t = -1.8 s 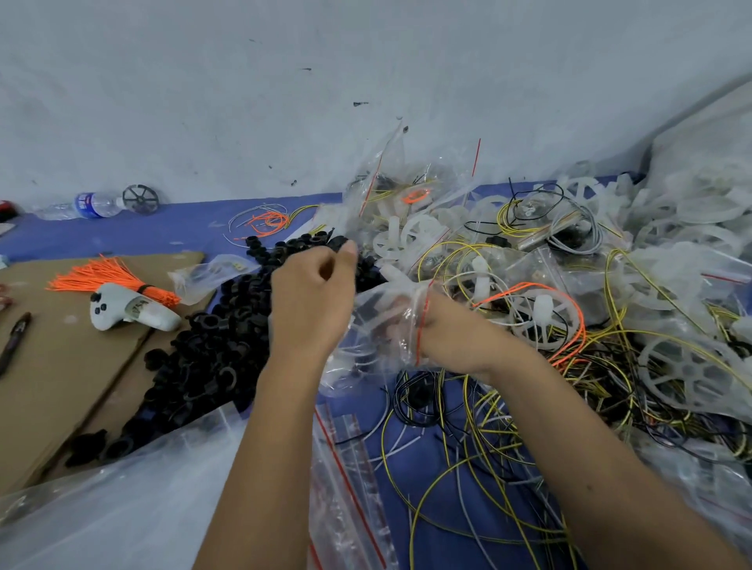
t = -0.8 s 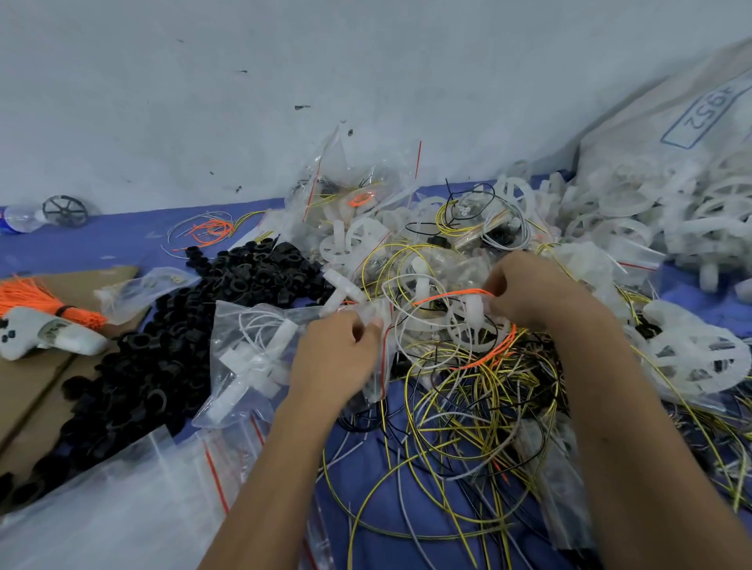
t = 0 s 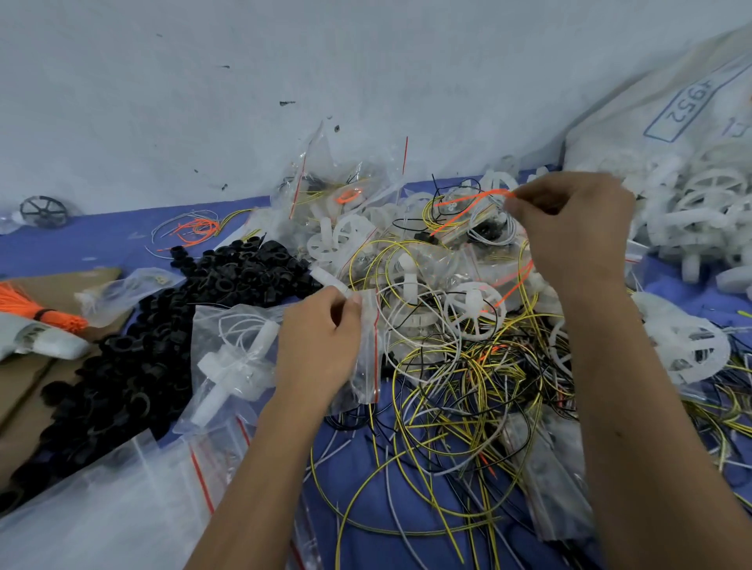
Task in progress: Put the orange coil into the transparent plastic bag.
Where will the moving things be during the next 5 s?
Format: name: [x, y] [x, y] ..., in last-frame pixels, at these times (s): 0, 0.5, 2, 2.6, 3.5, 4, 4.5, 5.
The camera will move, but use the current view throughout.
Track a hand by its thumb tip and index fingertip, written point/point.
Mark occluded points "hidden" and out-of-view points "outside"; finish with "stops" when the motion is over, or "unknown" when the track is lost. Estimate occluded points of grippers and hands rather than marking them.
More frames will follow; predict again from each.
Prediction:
clear zip bag with white plastic parts: [270, 362] [266, 365] [264, 362] [284, 325] [259, 356] [286, 360] [295, 350] [295, 352]
orange wire coil: [484, 209] [383, 336] [454, 159] [387, 273] [359, 335] [341, 374] [308, 371] [308, 371]
left hand: [352, 292]/[342, 326] [393, 267]/[397, 265] [362, 339]/[358, 338] [260, 272]/[256, 280] [381, 308]/[379, 314] [343, 260]/[345, 289] [284, 323]/[288, 323] [285, 320]/[302, 313]
right hand: [504, 200]/[507, 196] [388, 270]/[386, 265] [446, 158]/[417, 166] [389, 273]/[380, 293] [339, 321]/[328, 324] [363, 338]/[335, 340] [455, 230]/[437, 230] [398, 245]/[387, 239]

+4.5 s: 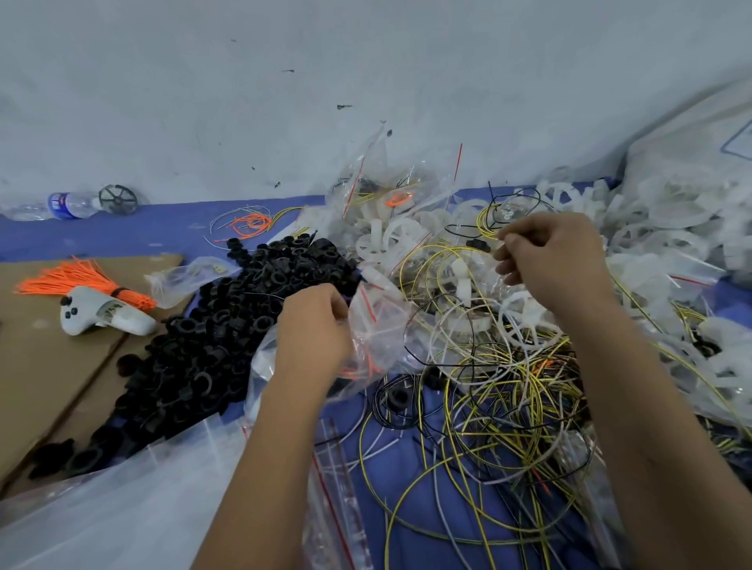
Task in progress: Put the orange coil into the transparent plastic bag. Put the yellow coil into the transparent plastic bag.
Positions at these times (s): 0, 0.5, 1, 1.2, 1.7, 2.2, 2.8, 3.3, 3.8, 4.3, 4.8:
clear zip bag with white plastic parts: [347, 347] [348, 348] [347, 346] [349, 348] [327, 365] [331, 365] [342, 367] [367, 374] stops
yellow wire coil: [435, 268] [435, 268] [437, 262] [442, 274] [449, 261] [470, 236] [479, 137] [424, 284] [402, 251] [415, 260] [445, 228]
left hand: [337, 319]/[342, 319] [340, 316]/[358, 311] [338, 300]/[354, 293] [341, 298]/[355, 290] [432, 292]/[426, 289] [437, 302]/[433, 304] [408, 299]/[417, 304] [442, 283]/[438, 295] [408, 257]/[421, 256] [417, 266]/[430, 266] [416, 271]/[431, 267]
right hand: [516, 240]/[497, 239] [451, 251]/[438, 245] [459, 267]/[455, 250] [468, 280]/[467, 266] [455, 256]/[456, 262] [479, 202]/[484, 214] [549, 84]/[533, 100] [437, 240]/[446, 253] [424, 236]/[416, 268] [422, 265]/[443, 302] [448, 233]/[456, 270]

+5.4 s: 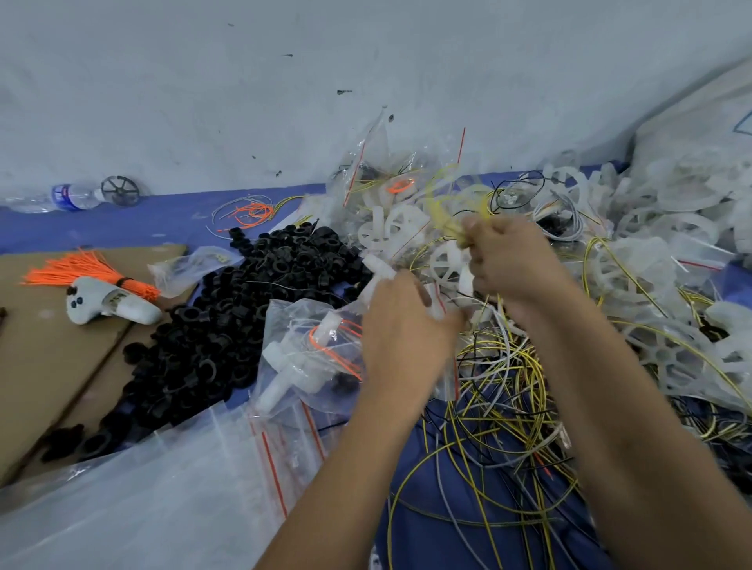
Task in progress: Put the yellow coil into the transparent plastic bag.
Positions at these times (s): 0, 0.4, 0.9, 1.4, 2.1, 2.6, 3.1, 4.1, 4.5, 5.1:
clear zip bag with white plastic parts: [343, 356] [345, 356] [358, 367] [346, 339] [347, 328] [346, 329] [348, 340] [356, 346] [361, 341] [368, 335]
yellow wire coil: [456, 206] [557, 201] [598, 151] [603, 149] [427, 212] [390, 293] [394, 316] [406, 328] [410, 332] [420, 323]
left hand: [465, 301]/[424, 299] [424, 321]/[422, 332] [405, 318]/[399, 325] [367, 283]/[367, 288] [353, 257]/[352, 264] [329, 225]/[327, 242] [390, 260]/[383, 268] [462, 280]/[449, 295] [389, 283]/[382, 299] [381, 281]/[375, 295]
right hand: [466, 215]/[462, 249] [537, 198]/[536, 207] [548, 151]/[574, 165] [576, 166]/[553, 188] [431, 222]/[423, 259] [398, 301]/[419, 318] [387, 298]/[404, 301] unknown

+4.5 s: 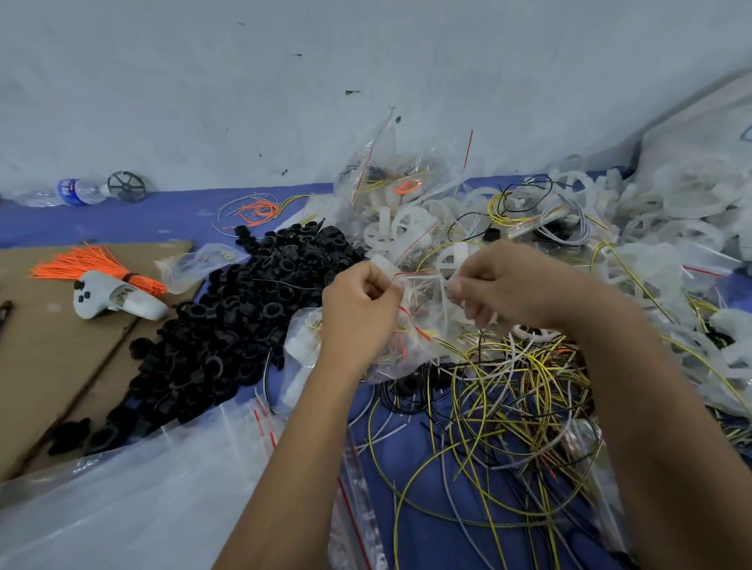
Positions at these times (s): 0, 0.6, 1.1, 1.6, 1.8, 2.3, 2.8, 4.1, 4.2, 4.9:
clear zip bag with white plastic parts: [370, 341] [376, 335] [377, 341] [352, 343] [353, 337] [376, 335] [375, 355] [365, 341] [363, 341] [385, 331]
yellow wire coil: [417, 333] [427, 324] [409, 324] [398, 347] [387, 345] [361, 338] [326, 334] stops
left hand: [397, 283]/[390, 299] [389, 281]/[384, 295] [419, 291]/[411, 303] [450, 282]/[447, 291] [475, 290]/[469, 301] [317, 265]/[314, 278] [306, 315]/[317, 306] [452, 270]/[449, 302] [454, 270]/[453, 307] [351, 296]/[341, 300]
right hand: [448, 285]/[457, 305] [453, 336]/[455, 343] [454, 270]/[444, 270] [410, 282]/[401, 310] unknown

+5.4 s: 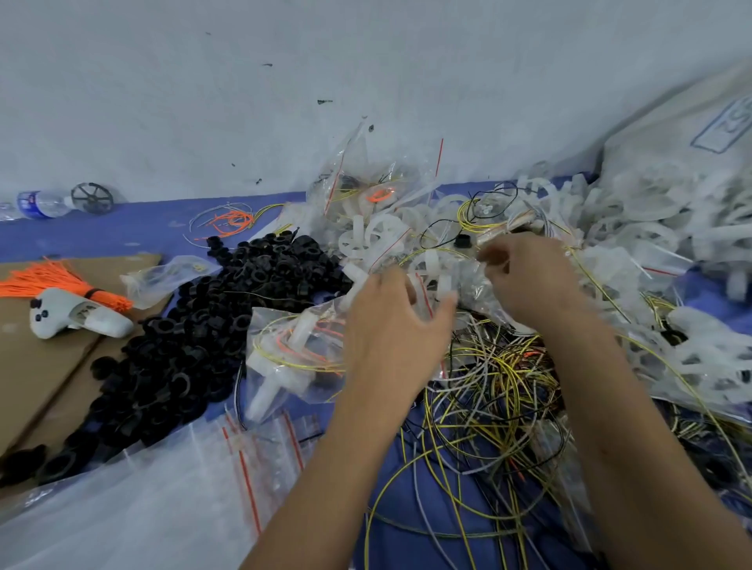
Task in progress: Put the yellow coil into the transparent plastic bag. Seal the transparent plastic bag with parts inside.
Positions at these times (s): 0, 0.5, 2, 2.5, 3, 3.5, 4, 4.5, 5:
clear zip bag with white plastic parts: [329, 353] [323, 351] [363, 298] [370, 306] [404, 371] [403, 359] [401, 361] [408, 379] [409, 379]
left hand: [452, 290]/[415, 299] [387, 311]/[383, 329] [333, 233]/[335, 248] [345, 211]/[349, 224] [337, 259]/[359, 292] [345, 285]/[342, 274] [333, 255]/[335, 226] [391, 277]/[385, 270] [386, 284]/[384, 288]
right hand: [493, 265]/[478, 249] [492, 258]/[477, 256] [444, 196]/[437, 240] [383, 244]/[365, 251] [410, 284]/[409, 289] [447, 241]/[442, 255] [427, 233]/[427, 233] [394, 278]/[392, 276] [395, 280]/[395, 275]

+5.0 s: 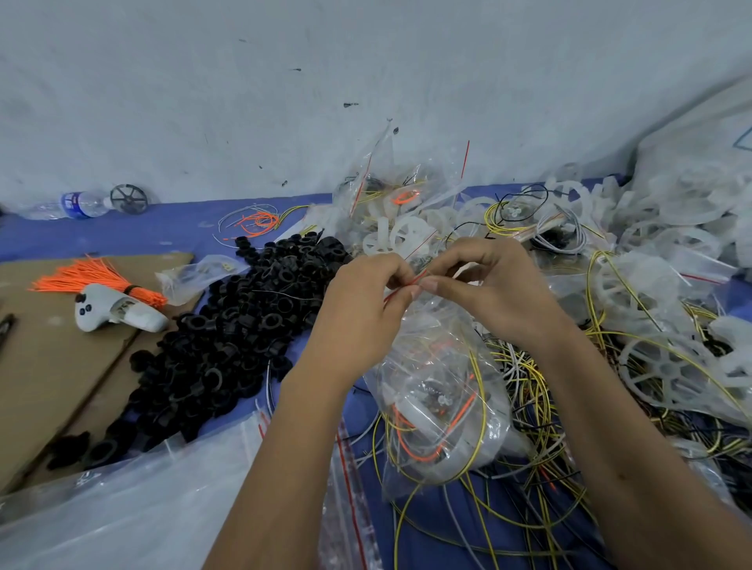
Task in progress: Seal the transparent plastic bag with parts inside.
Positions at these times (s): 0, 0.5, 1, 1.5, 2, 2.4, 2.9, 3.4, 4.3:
left hand: [415, 286]/[413, 290] [409, 294]/[403, 298] [411, 297]/[409, 300] [401, 293]/[401, 296] [407, 302]/[405, 300] [408, 301]/[406, 299] [404, 297]/[405, 297] [401, 298]/[402, 300] [389, 299]/[386, 297]
right hand: [424, 282]/[424, 277] [428, 279]/[428, 281] [419, 292]/[422, 295] [419, 290]/[417, 285] [416, 298]/[416, 293] [412, 300]/[412, 295] [417, 298]/[416, 295] [414, 303]/[422, 302] [418, 300]/[419, 296]

